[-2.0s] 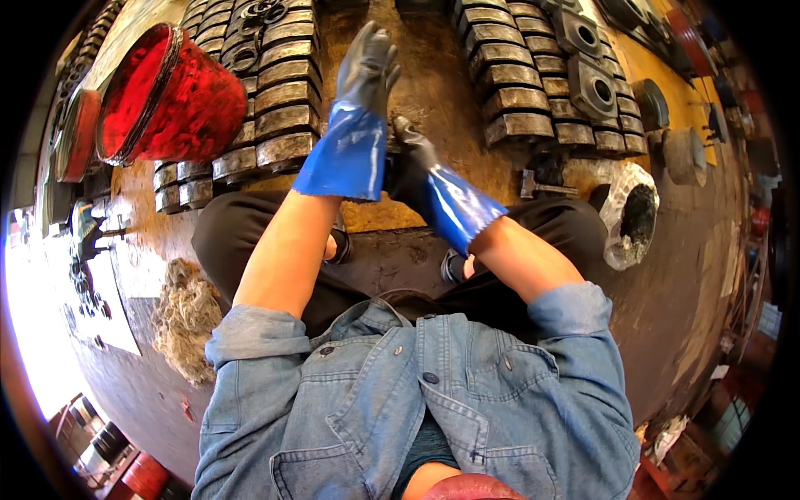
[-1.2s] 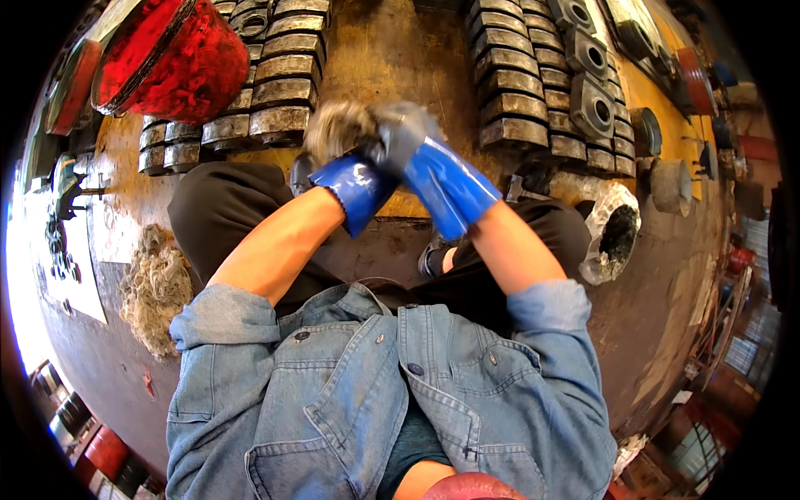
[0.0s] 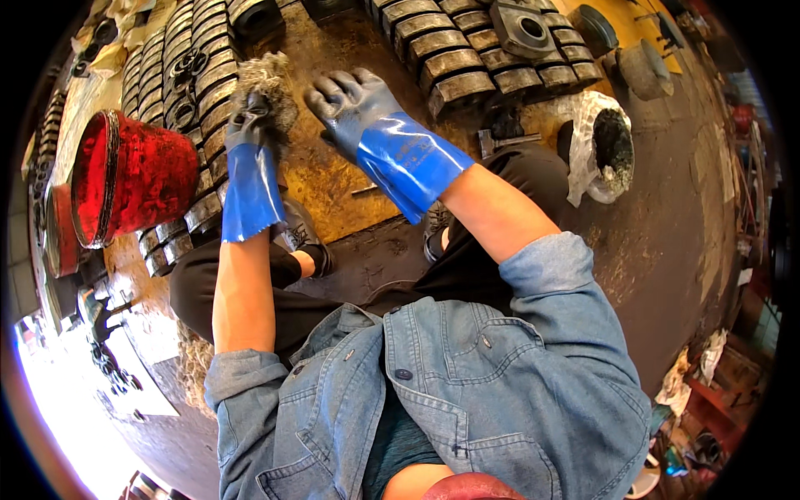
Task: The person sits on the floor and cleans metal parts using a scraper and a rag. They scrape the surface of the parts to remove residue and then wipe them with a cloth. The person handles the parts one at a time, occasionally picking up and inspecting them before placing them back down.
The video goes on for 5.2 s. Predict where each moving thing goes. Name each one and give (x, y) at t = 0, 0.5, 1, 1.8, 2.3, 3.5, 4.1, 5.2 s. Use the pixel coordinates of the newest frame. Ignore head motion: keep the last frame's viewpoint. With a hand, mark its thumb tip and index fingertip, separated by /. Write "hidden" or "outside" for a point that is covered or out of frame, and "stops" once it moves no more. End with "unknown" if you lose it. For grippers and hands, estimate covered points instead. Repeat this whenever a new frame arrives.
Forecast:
dirty wad of rag: (266, 85) (368, 124) (374, 139) (321, 100) (280, 99) (157, 331) (178, 335) hidden
left hand: (263, 107)/(256, 95) (345, 128)/(363, 95) (333, 164)/(367, 144) (313, 122)/(317, 93) (274, 144)/(271, 99) (148, 332)/(145, 328) (189, 383)/(184, 390) (260, 30)/(268, 29)
right hand: (326, 120)/(314, 89) (360, 156)/(345, 136) (362, 129)/(351, 128) (346, 155)/(347, 150) (362, 135)/(350, 106) (360, 107)/(360, 106) (398, 82)/(413, 97) (449, 51)/(454, 34)

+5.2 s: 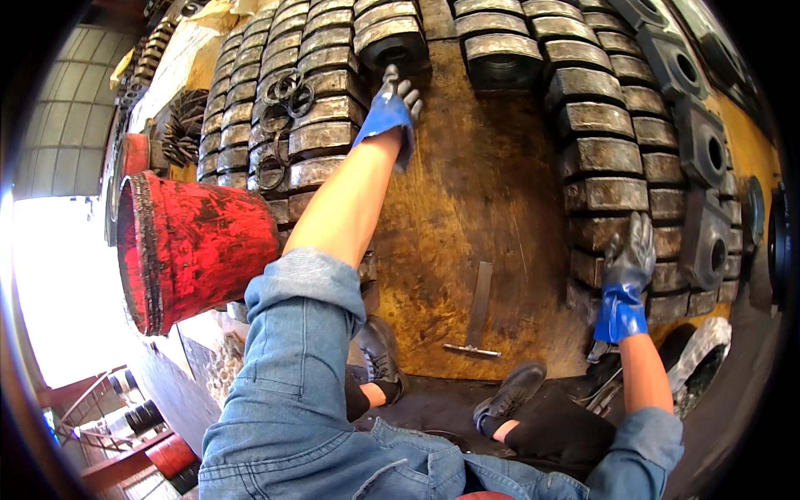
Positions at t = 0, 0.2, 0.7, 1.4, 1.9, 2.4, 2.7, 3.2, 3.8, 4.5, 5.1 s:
square metal bearing housing: (392, 45) (392, 45) (381, 43) (385, 58) (419, 184) (435, 251) (428, 243) (429, 257) stops
T-handled flat metal scraper: (478, 316) (478, 316) (478, 316) (478, 316) (478, 316) (478, 316) (478, 316) (478, 316) (507, 337) (470, 354) (450, 309)
left hand: (381, 74)/(394, 71) (368, 49)/(385, 57) (356, 41)/(371, 47) (348, 63)/(374, 64) (379, 201)/(408, 199) (430, 287)/(433, 280) (414, 274)/(415, 265) (321, 267)/(352, 254) (188, 287)/(249, 253) (178, 399)/(174, 392) (221, 361)/(212, 330)
right hand: (620, 232)/(636, 210) (618, 233)/(633, 209) (616, 235)/(632, 211) (618, 233)/(633, 209) (615, 226)/(631, 205) (597, 240)/(616, 215) (500, 321)/(500, 307) (478, 330)/(480, 324) (511, 362)/(510, 354) (501, 379)/(497, 358) (484, 329)/(471, 305)

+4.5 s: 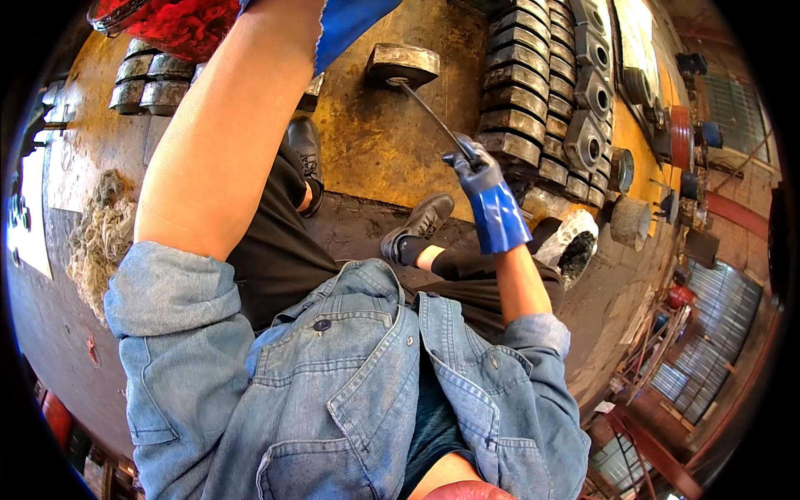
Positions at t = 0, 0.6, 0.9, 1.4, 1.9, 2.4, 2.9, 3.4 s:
T-handled flat metal scraper: (441, 125) (420, 99) (420, 96) (412, 93) (400, 85) (389, 77) (378, 69) (379, 65)
left hand: outside outside outside (443, 5)/outside (390, 101)/(393, 87) (409, 90)/(403, 80) (382, 74)/(373, 58) (390, 75)/(389, 65)
right hand: (461, 154)/(457, 138) (447, 117)/(434, 103) (447, 108)/(432, 96) (435, 105)/(428, 103) (425, 95)/(425, 94) (429, 110)/(426, 94) (526, 212)/(526, 212) (503, 207)/(505, 207)

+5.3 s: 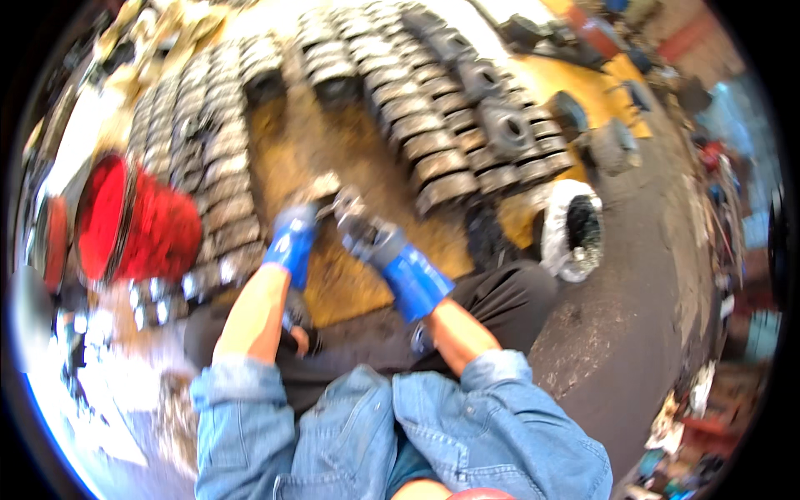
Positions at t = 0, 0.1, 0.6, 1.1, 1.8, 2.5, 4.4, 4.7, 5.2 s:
T-handled flat metal scraper: hidden (329, 211) hidden hidden (329, 222) (328, 223) (327, 227) stops
metal hammer: (351, 212) (357, 216) (343, 224) (361, 223) (353, 231) (349, 239) (479, 246) stops
left hand: (312, 213)/(312, 211) (312, 220)/(312, 218) (318, 222)/(316, 219) (324, 231)/(326, 227) (319, 241)/(321, 233) (319, 242)/(322, 232) (317, 252)/(318, 245) (293, 194)/(281, 200) (299, 195)/(296, 195)
right hand: (362, 214)/(347, 209) (346, 243)/(349, 236) (336, 249)/(346, 248) (349, 240)/(354, 243) (348, 252)/(351, 246) (343, 253)/(343, 240) (344, 245)/(340, 241) (346, 247)/(350, 245) (350, 250)/(353, 248)

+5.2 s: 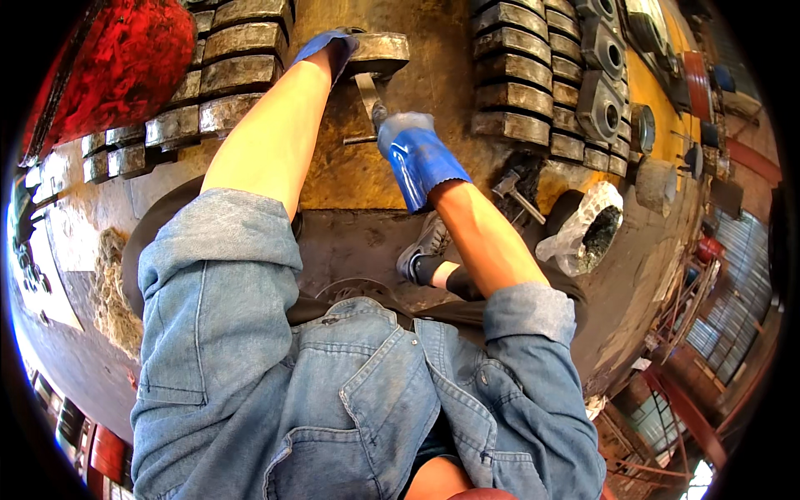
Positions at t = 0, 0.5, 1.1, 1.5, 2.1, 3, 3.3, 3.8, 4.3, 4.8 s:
square metal bearing housing: (376, 54) (370, 69) (392, 95) (386, 126) (364, 126) stops
T-handled flat metal scraper: (371, 102) (462, 146) (508, 99) (508, 120) (482, 110) (401, 46) (483, 28) (525, 39) (494, 48) (512, 44)
dark greasy seal ring: (354, 31) (354, 31) (354, 31) (354, 31) (354, 31) (357, 24) outside hidden hidden hidden
left hand: (347, 41)/(341, 40) (328, 96)/(331, 78) (378, 128)/(376, 106) (371, 148)/(362, 129) (341, 97)/(358, 81) (333, 50)/(330, 45) outside unknown
right hand: (388, 137)/(390, 134) (489, 179)/(477, 155) (521, 138)/(521, 108) (521, 153)/(519, 125) (502, 130)/(490, 132) (419, 51)/(408, 64) (508, 46)/(488, 47) (547, 117)/(532, 98) (528, 121)/(524, 119) (531, 124)/(539, 133)

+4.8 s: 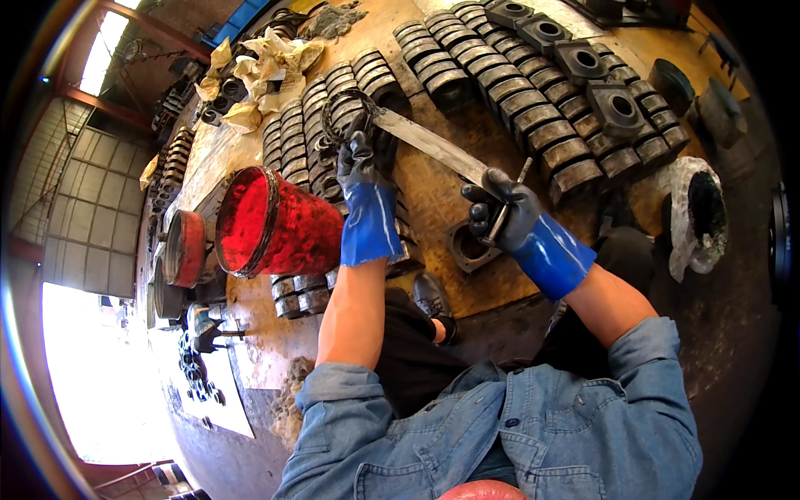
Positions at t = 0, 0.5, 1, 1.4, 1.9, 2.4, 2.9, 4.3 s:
T-handled flat metal scraper: (446, 152) (456, 144) (465, 151) (465, 160) (460, 161) (451, 171) (469, 162) (467, 154)
dark greasy seal ring: (349, 117) (369, 121) (381, 131) (384, 145) (395, 156) (389, 158) (394, 159) (387, 146)
left hand: (357, 134)/(362, 118) (371, 141)/(376, 127) (383, 148)/(389, 138) (386, 163)/(390, 155) (397, 170)/(401, 169) (391, 174)/(397, 170) (393, 175)/(396, 168) (379, 160)/(387, 153)
right hand: (492, 176)/(496, 176) (504, 169)/(501, 166) (511, 163)/(497, 165) (507, 165)/(487, 175) (499, 170)/(485, 177) (489, 192)/(483, 190) (505, 170)/(486, 180) (511, 161)/(491, 168)

